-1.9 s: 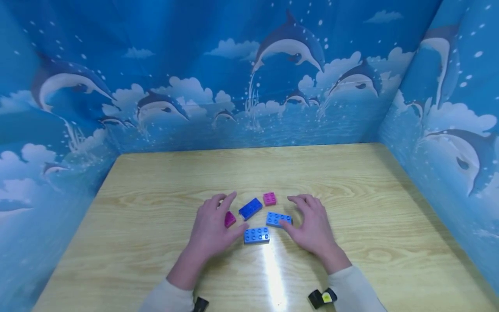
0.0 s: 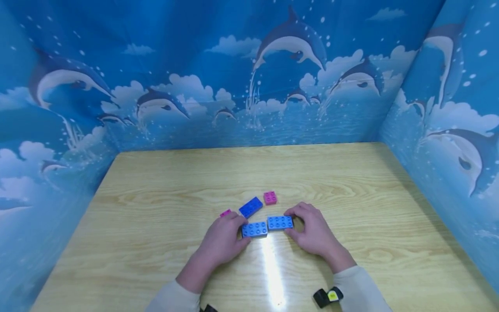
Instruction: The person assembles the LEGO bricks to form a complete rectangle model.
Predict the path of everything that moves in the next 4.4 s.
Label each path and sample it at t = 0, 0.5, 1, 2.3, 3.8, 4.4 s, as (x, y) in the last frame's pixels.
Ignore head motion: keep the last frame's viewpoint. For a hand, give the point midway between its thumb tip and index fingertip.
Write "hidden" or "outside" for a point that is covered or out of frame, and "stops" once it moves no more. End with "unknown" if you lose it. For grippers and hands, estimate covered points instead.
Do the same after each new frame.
dark blue 2x4 brick: (250, 207) (250, 207) (250, 207) (250, 207) (254, 206) (261, 214)
left hand: (248, 233) (248, 230) (248, 230) (247, 209) (249, 210) (256, 218)

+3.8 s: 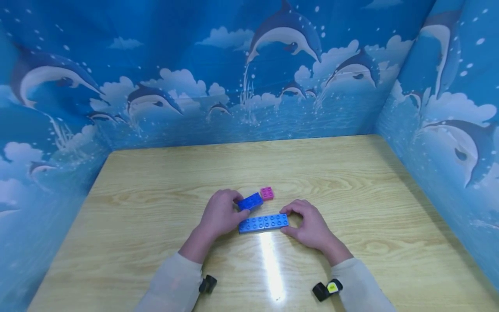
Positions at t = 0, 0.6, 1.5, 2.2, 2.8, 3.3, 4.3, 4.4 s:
dark blue 2x4 brick: (250, 203) (258, 211) (262, 217) stops
left hand: (246, 207) (253, 215) (257, 221) stops
right hand: (280, 222) (280, 222) (280, 221) (279, 221) (268, 220) stops

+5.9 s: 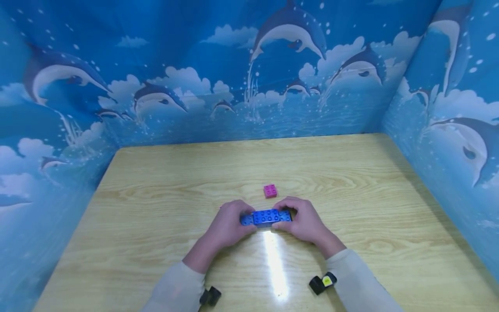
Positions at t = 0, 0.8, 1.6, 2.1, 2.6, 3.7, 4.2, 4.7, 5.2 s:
pink 2x2 brick: (270, 191) (270, 191) (270, 191) (270, 191) (272, 191) (284, 201) (285, 210) stops
right hand: (272, 219) (275, 196) (273, 190) (271, 191) (273, 191) (285, 202) (287, 210) (286, 214) (285, 214)

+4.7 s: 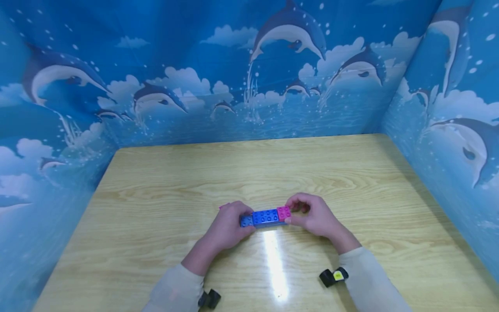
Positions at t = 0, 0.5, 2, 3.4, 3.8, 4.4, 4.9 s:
left hand: (253, 222) (254, 221) (254, 221) (237, 215) (228, 210) stops

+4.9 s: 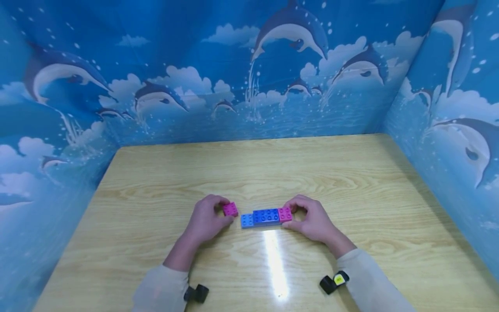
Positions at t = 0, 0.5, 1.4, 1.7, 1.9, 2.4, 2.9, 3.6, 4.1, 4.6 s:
pink 2x2 brick: (231, 210) (235, 210) (244, 216) (247, 217) (247, 217) (248, 217) (248, 217) (246, 216) (245, 213) (244, 210)
left hand: (231, 211) (235, 211) (244, 218) (247, 220) (248, 220) (249, 220) (248, 220) (246, 217) (243, 214) (241, 211)

